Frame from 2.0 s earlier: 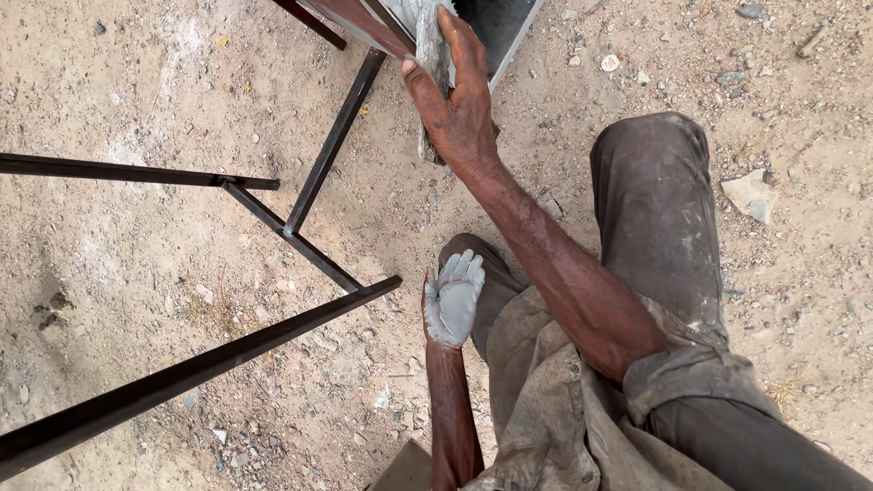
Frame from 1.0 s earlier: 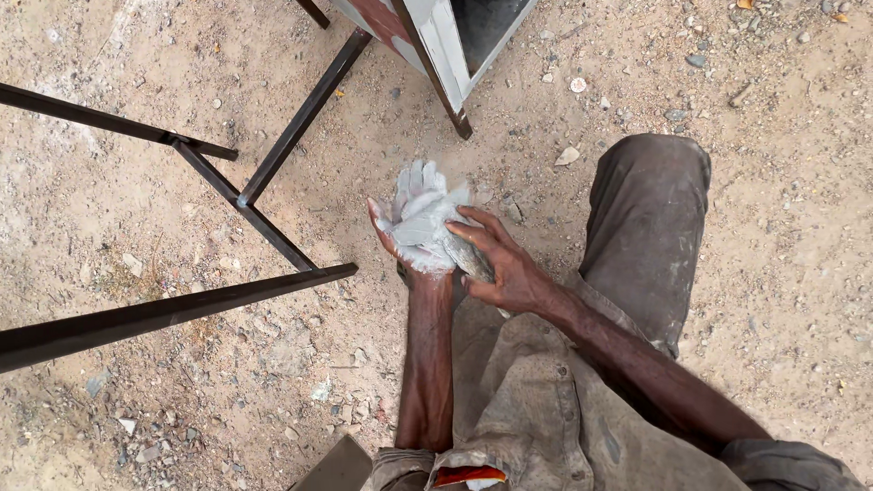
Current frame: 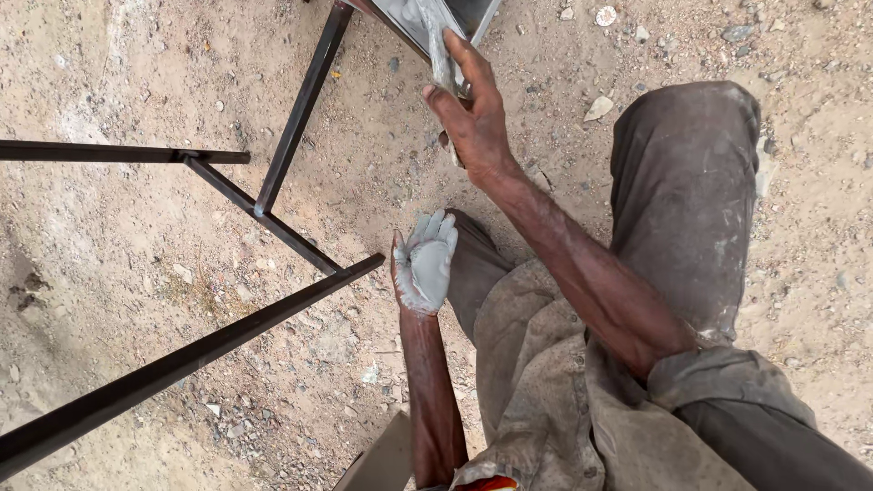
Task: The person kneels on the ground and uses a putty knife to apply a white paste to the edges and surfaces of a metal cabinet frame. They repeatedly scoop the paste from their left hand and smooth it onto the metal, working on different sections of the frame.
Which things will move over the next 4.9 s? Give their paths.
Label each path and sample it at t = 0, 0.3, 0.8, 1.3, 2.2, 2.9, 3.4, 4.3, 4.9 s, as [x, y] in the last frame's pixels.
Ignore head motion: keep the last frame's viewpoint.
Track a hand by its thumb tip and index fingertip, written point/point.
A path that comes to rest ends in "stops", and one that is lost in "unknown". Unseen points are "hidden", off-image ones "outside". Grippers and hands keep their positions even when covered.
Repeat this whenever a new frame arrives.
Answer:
paste-covered putty knife: [439, 38] [431, 36] [424, 36] [420, 167] [494, 134] [455, 64] [445, 79] [498, 216] [502, 122]
left hand: [391, 238]/[426, 214] [403, 254]/[436, 231] [400, 260]/[431, 237] [351, 177]/[389, 159] [349, 180]/[390, 149] [401, 254]/[434, 234] [392, 261]/[426, 239] [328, 236]/[360, 171] [366, 215]/[402, 191]
right hand: [429, 92]/[455, 28] [412, 84]/[443, 28] [401, 85]/[441, 34] [450, 225]/[433, 162] [505, 172]/[506, 125] [437, 110]/[465, 60] [413, 120]/[453, 79] [523, 259]/[504, 204] [502, 155]/[508, 110]

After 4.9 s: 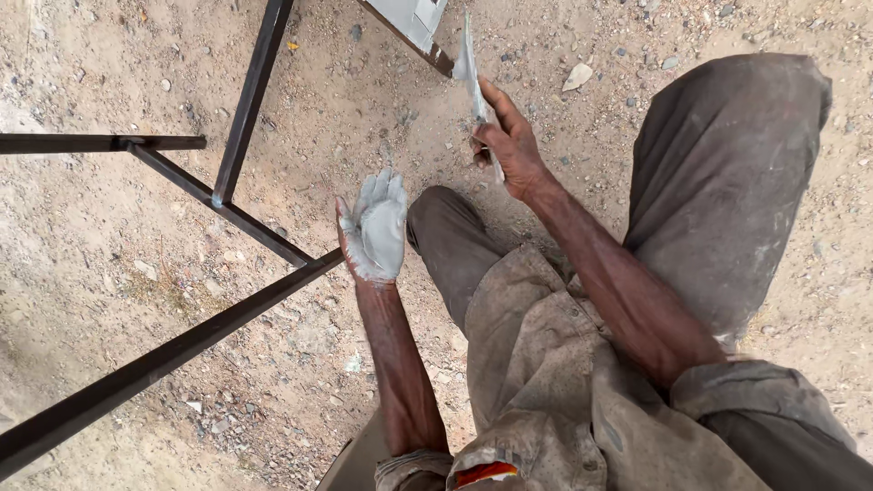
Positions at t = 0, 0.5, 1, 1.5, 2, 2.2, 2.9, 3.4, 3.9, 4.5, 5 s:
paste-covered putty knife: [475, 93] [436, 63] [429, 66] [416, 75] [479, 155] [417, 211] [516, 118] [471, 65] [439, 21] [549, 97] outside
left hand: [332, 201]/[372, 173] [351, 254]/[385, 231] [356, 265]/[389, 242] [353, 261]/[384, 234] [365, 212]/[401, 179] [363, 195]/[398, 150] [338, 205]/[383, 139] [316, 236]/[356, 171] [355, 251]/[390, 201] [328, 195]/[378, 107] [335, 255]/[378, 191]
right hand: [476, 130]/[482, 80] [427, 110]/[444, 54] [410, 101]/[438, 53] [390, 127]/[424, 81] [502, 189]/[467, 156] [470, 255]/[429, 205] [555, 146]/[498, 133] [521, 96]/[485, 49] [501, 56]/[454, 0] [590, 123]/[528, 105] [488, 22]/outside

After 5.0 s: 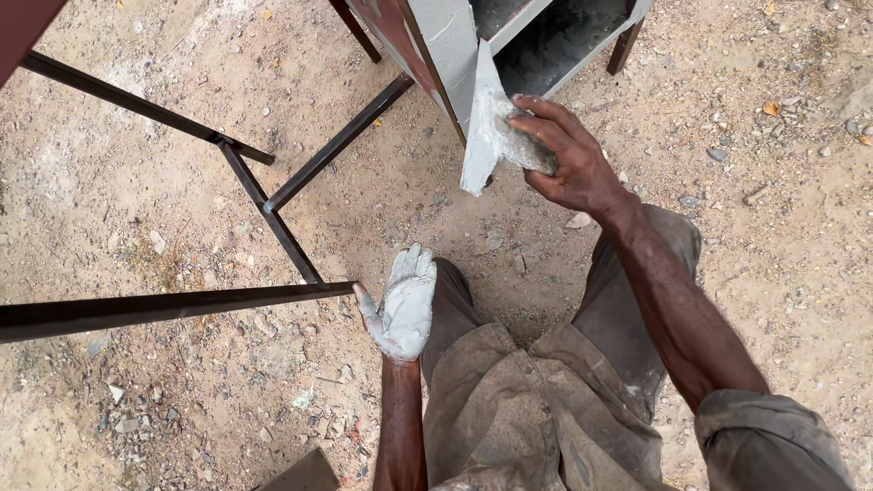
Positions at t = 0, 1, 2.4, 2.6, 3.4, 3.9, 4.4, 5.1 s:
paste-covered putty knife: [496, 127] [561, 193] [449, 135] [462, 164] [512, 223] [432, 294] [510, 251] [470, 260]
left hand: [352, 285]/[404, 249] [337, 250]/[391, 205] [366, 301]/[407, 278] [368, 303]/[409, 281] [385, 259]/[419, 238] [369, 259]/[406, 222] [389, 264]/[440, 234] [386, 253]/[437, 225]
right hand: [530, 168]/[509, 121] [573, 218]/[561, 186] [460, 180]/[459, 132] [469, 206]/[469, 160] [517, 254]/[504, 223] [464, 336]/[438, 288] [532, 275]/[497, 263] [483, 320]/[476, 272]

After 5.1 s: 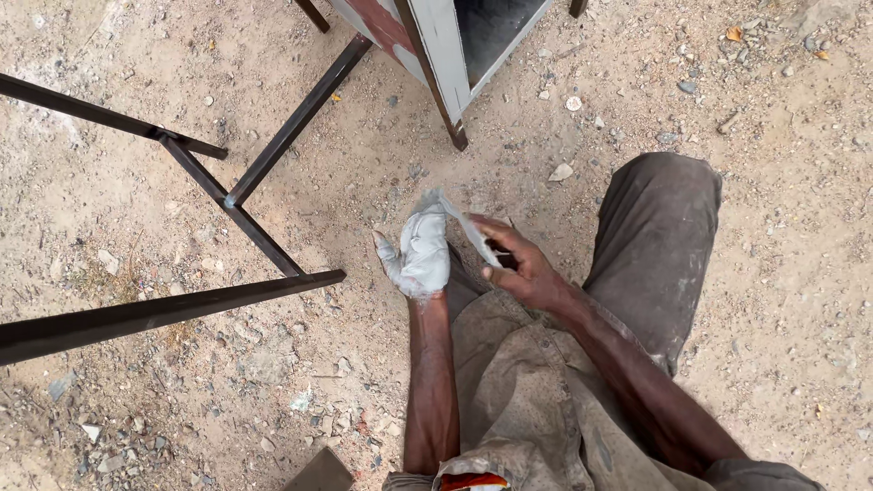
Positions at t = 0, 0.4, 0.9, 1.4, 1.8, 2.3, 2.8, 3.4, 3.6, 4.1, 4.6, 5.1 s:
paste-covered putty knife: [461, 222] [495, 204] [525, 115] [500, 142] [586, 97] [583, 51] [537, 15] [552, 173] [567, 165] [494, 244] [492, 267] [451, 211]
left hand: [369, 231]/[419, 195] [308, 245]/[355, 194] [358, 284]/[396, 251] [376, 273]/[411, 244] [390, 204]/[437, 159] [347, 205]/[407, 150] [364, 270]/[408, 230] [375, 201]/[430, 144] [340, 202]/[403, 146] [371, 168]/[476, 137] [357, 167]/[431, 148] [374, 205]/[430, 179]
right hand: [484, 282]/[469, 233] [509, 249]/[499, 203] [567, 124]/[532, 113] [551, 137]/[513, 142] [620, 133]/[569, 105] [609, 110]/[600, 44] [614, 46]/[547, 11] [586, 190]/[544, 183] [587, 189]/[565, 160] [526, 224]/[476, 251] [535, 246]/[487, 263] [477, 266]/[460, 209]

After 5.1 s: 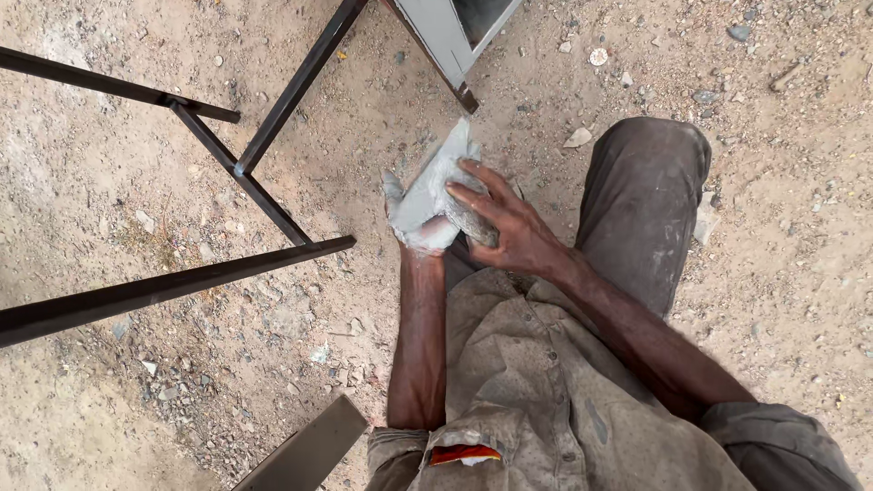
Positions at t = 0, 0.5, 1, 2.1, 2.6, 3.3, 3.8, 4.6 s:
paste-covered putty knife: [443, 187] [481, 204] [494, 202] [459, 2] outside outside [494, 12] [480, 194]
left hand: [375, 174]/[430, 148] [292, 203]/[347, 142] [344, 150]/[401, 127] [389, 245]/[422, 229] [394, 245]/[428, 228] [404, 235]/[436, 222] [404, 222]/[436, 208] [317, 207]/[358, 142]
right hand: [472, 243]/[449, 187] [503, 251]/[479, 198] [512, 224]/[486, 186] [468, 42]/outside [485, 33]/outside [495, 36]/outside [517, 67]/[511, 2] [513, 239]/[484, 191]

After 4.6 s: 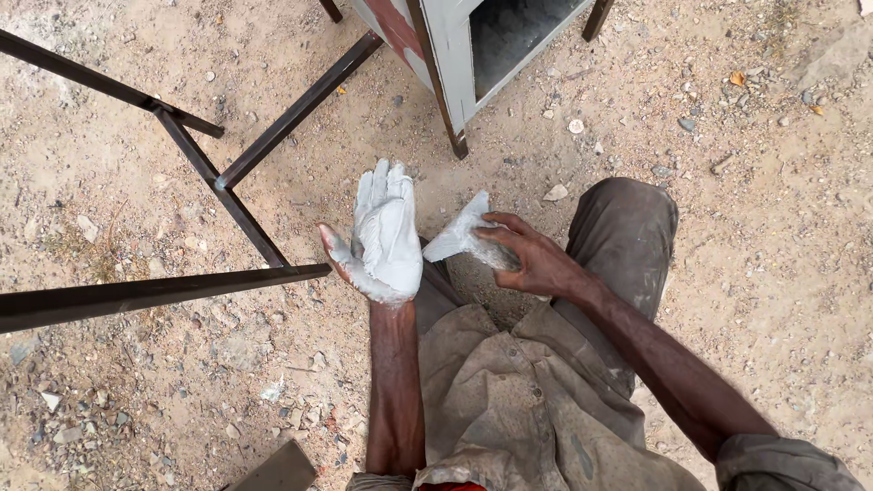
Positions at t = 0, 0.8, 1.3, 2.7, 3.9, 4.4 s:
paste-covered putty knife: [471, 235] [474, 53] [543, 179] outside outside outside
left hand: [317, 229]/[365, 171] [346, 285]/[380, 258] [370, 215]/[423, 187] [371, 245]/[405, 227] [391, 256]/[420, 246] [391, 256]/[422, 242]
right hand: [498, 280]/[475, 231] [488, 103]/[502, 49] [548, 228]/[533, 176] [484, 8]/outside [477, 32]/outside outside

